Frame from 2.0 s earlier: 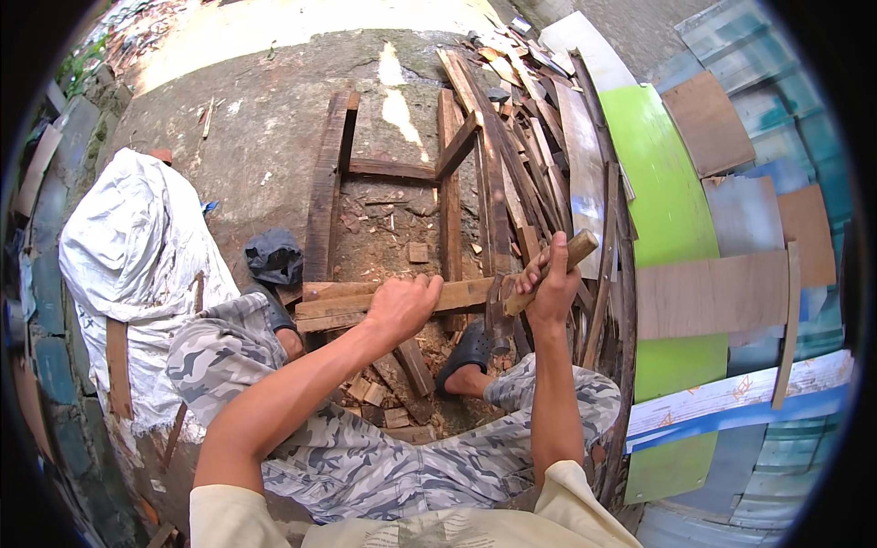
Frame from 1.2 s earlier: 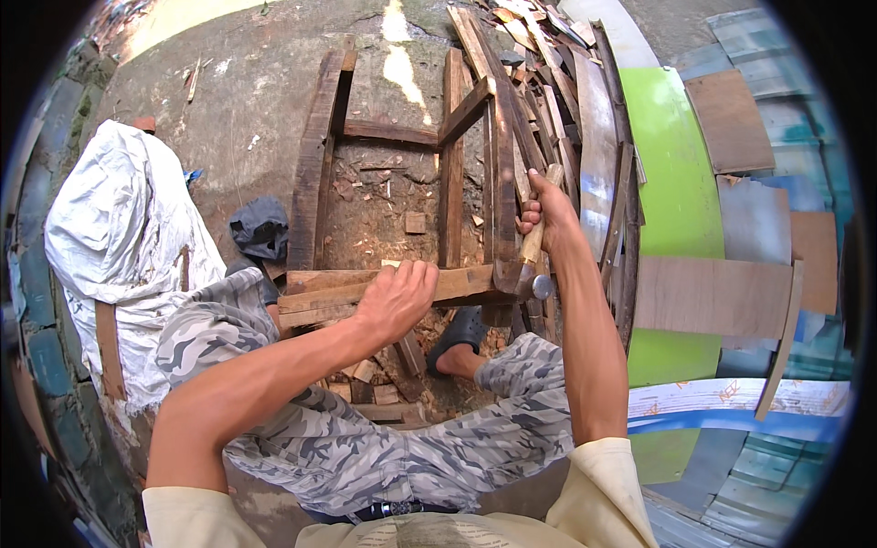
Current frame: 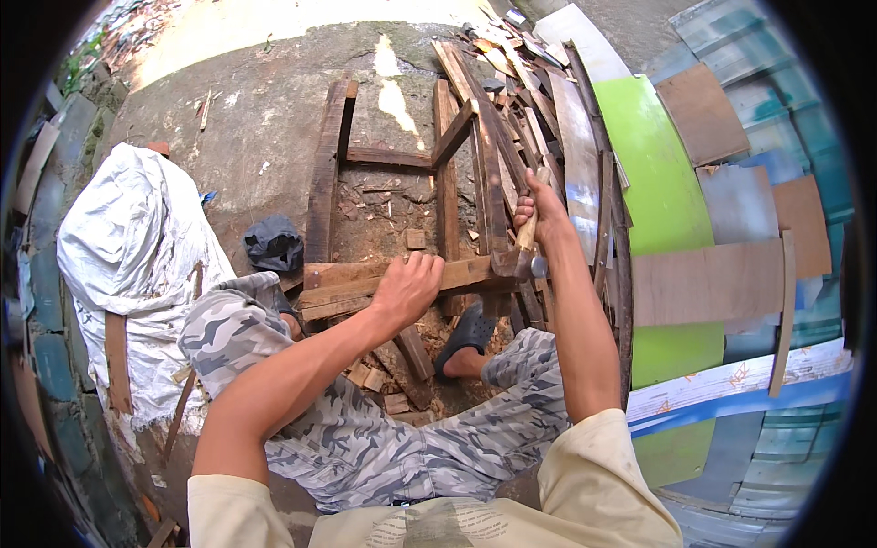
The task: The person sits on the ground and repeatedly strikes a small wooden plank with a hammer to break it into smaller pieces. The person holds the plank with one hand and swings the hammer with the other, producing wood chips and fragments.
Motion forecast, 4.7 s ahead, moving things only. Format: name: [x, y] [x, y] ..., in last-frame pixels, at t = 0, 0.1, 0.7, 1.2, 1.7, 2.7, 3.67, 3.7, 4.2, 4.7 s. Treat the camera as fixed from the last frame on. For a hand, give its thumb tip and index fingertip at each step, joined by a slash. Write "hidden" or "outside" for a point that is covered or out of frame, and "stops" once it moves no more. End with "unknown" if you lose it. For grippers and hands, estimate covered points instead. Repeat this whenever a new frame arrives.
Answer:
claw hammer with wooden handle: [526, 233] [533, 262] [527, 333] [536, 306] [515, 325] [526, 319] [499, 359] [496, 358] [479, 362] [506, 343]
short brown wooden plank: [404, 284] [412, 283] [411, 273] [412, 270] [409, 268] [404, 274] [406, 272] [405, 271] [398, 266] [399, 260]
left hand: [424, 282]/[429, 265] [427, 285]/[434, 262] [407, 278]/[428, 249] [408, 283]/[424, 251] [415, 282]/[421, 243] [425, 285]/[413, 260] [425, 293]/[405, 260] [426, 291]/[405, 259] [419, 261]/[401, 241] [404, 288]/[377, 245]
right hand: [528, 170]/[527, 190] [553, 193]/[548, 217] [574, 320]/[558, 333] [579, 309]/[549, 299] [532, 331]/[514, 323] [504, 325]/[507, 332] [478, 357]/[473, 372] [475, 359]/[471, 375] [460, 365]/[457, 381] [495, 349]/[481, 366]

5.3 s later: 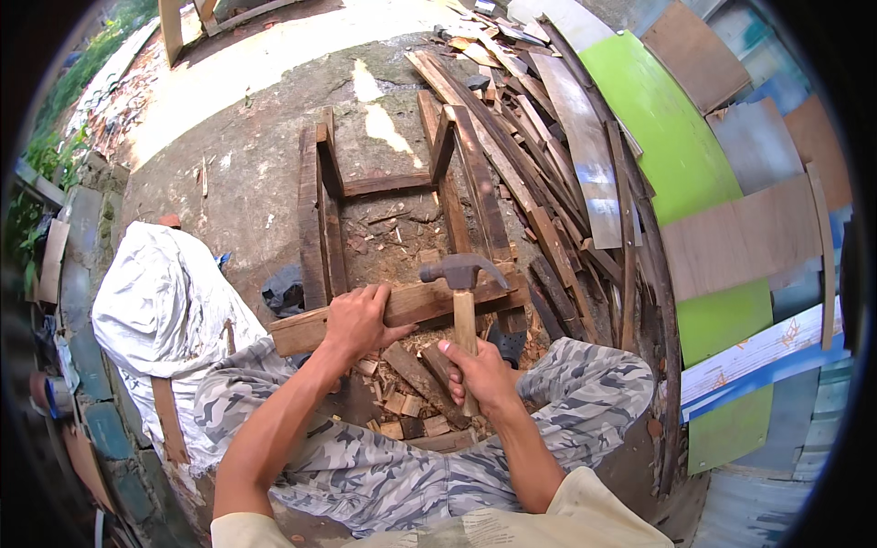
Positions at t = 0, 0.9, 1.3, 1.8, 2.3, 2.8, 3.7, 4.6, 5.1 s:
claw hammer with wooden handle: [465, 322] [471, 308] [518, 313] [537, 348] [516, 366] [473, 371] [509, 354] [528, 340] [520, 347]
short brown wooden plank: [395, 308] [393, 310] [396, 311] [390, 306] [393, 312] [397, 283] [438, 237] [453, 255] [458, 256]
left hand: [411, 328]/[383, 292] [408, 331]/[391, 290] [408, 332]/[390, 290] [390, 330]/[392, 286] [383, 325]/[394, 272] [418, 258]/[359, 230] [444, 232]/[424, 217] [456, 246]/[432, 226] [461, 246]/[441, 226]
right hand: [445, 339]/[453, 354] [450, 328]/[461, 343] [480, 316]/[481, 335] [510, 364]/[515, 377] [493, 376]/[495, 383] [435, 388]/[449, 378] [487, 366]/[494, 375] [497, 350]/[507, 345] [495, 358]/[502, 357]

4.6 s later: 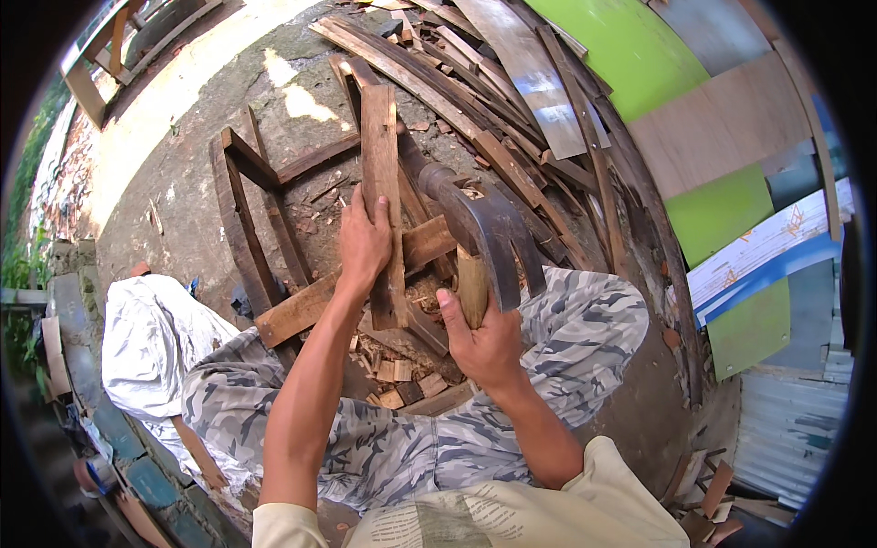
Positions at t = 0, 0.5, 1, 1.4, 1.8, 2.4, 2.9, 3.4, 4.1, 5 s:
claw hammer with wooden handle: [474, 281] [471, 290] [456, 299] [455, 304] [476, 321] [468, 327] [471, 334] [460, 320] [465, 252] [447, 246]
short brown wooden plank: [384, 208] [390, 207] [387, 207] [381, 209] [375, 200] [325, 244] [351, 248] [306, 229] [332, 287] [347, 292]
left hand: [382, 198]/[356, 185] [387, 196]/[366, 183] [381, 194]/[362, 182] [376, 194]/[362, 184] [361, 188]/[355, 190] [302, 204]/[354, 211] [318, 230]/[386, 222] [282, 257]/[334, 206] [317, 287]/[328, 282] [379, 292]/[395, 328]
right hand: [436, 302]/[454, 291] [442, 310]/[457, 304] [436, 313]/[452, 311] [435, 318]/[451, 314] [458, 347]/[469, 340] [447, 350]/[458, 355] [429, 380]/[452, 356] [407, 376]/[442, 337] [438, 287]/[461, 267] [420, 277]/[444, 272]

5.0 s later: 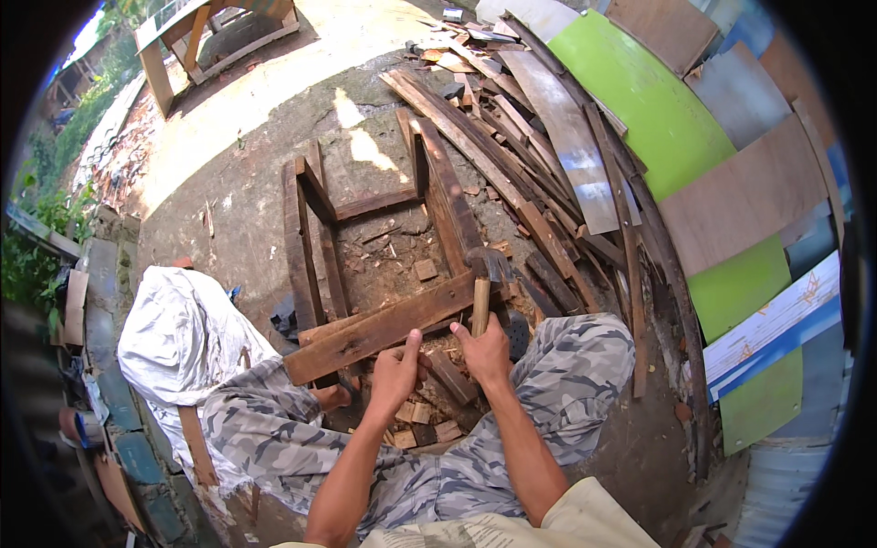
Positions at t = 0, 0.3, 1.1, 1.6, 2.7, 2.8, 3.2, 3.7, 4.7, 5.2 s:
claw hammer with wooden handle: [481, 301] [507, 338] [478, 373] [479, 378] [461, 357] [458, 353] [466, 353] [474, 350] [496, 338] [487, 350]
left hand: [416, 331]/[424, 367] [407, 344]/[395, 289] [407, 346]/[401, 296] [406, 345]/[399, 296] [408, 327]/[397, 288] [408, 327]/[396, 289] [409, 331]/[398, 292] [409, 342]/[400, 297] [378, 348]/[392, 308] [377, 340]/[391, 298]
right hand: [453, 325]/[475, 325] [477, 352]/[492, 349] [477, 394]/[493, 391] [477, 386]/[487, 381] [463, 369]/[470, 369] [465, 364]/[470, 367] [476, 369]/[476, 356] [484, 367]/[505, 348] [492, 320]/[527, 319] [494, 366]/[525, 343]

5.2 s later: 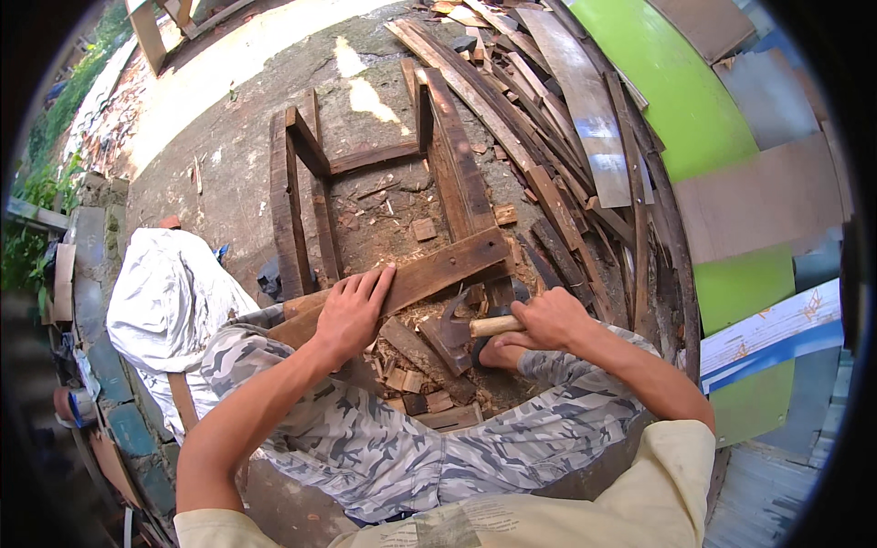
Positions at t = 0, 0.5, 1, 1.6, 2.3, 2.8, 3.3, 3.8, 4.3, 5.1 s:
claw hammer with wooden handle: [491, 326] [515, 385] [459, 379] [484, 376] [497, 366] [458, 366] [550, 345] [502, 355] [503, 342] [521, 363]
right hand: [497, 345]/[531, 322] [510, 396]/[524, 382] [455, 392]/[473, 372] [480, 389]/[503, 370] [488, 376]/[511, 365] [464, 379]/[492, 368] [530, 353]/[537, 348] [488, 365]/[494, 370] [503, 356]/[489, 368] [523, 364]/[490, 367]

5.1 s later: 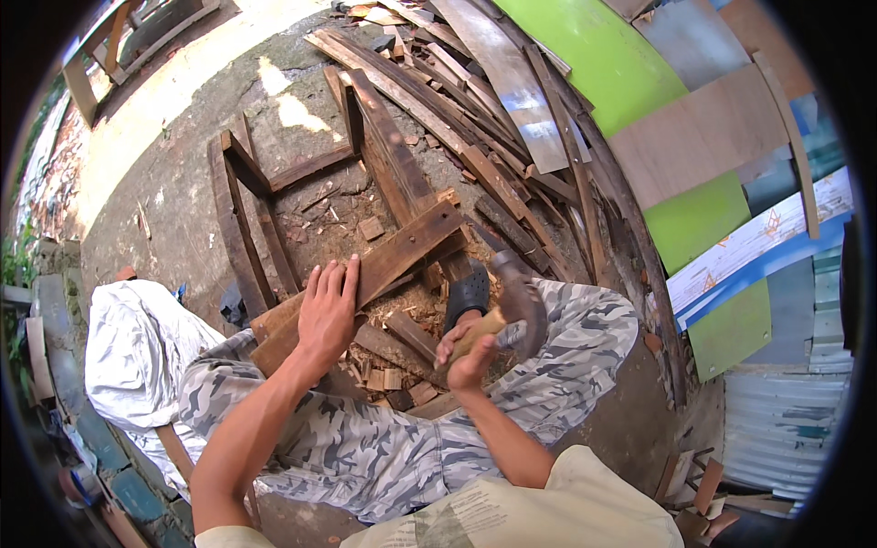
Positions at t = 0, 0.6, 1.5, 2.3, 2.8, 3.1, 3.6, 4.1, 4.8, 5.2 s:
claw hammer with wooden handle: [486, 326] [442, 311] [487, 324] [431, 375] [443, 359] [512, 290] [492, 327] [489, 333] stops
short brown wooden plank: [356, 285] [352, 275] [350, 272] [348, 284] [354, 281] [355, 283] [343, 270] [342, 257] [346, 267] [361, 292]
left hand: [341, 302]/[350, 257] [340, 296]/[348, 251] [343, 312]/[338, 250] [353, 305]/[338, 275] [355, 299]/[347, 272] [356, 297]/[346, 268] [356, 272]/[338, 243] [349, 251]/[323, 249] [360, 273]/[330, 255] [372, 315]/[348, 285]
right hand: [488, 325]/[457, 337] [453, 316]/[434, 341] [491, 324]/[470, 347] [438, 378]/[456, 349] [454, 350]/[471, 323] [507, 297]/[518, 296] [492, 333]/[481, 352] [489, 343]/[476, 360] [483, 346]/[478, 364] [482, 343]/[475, 361]

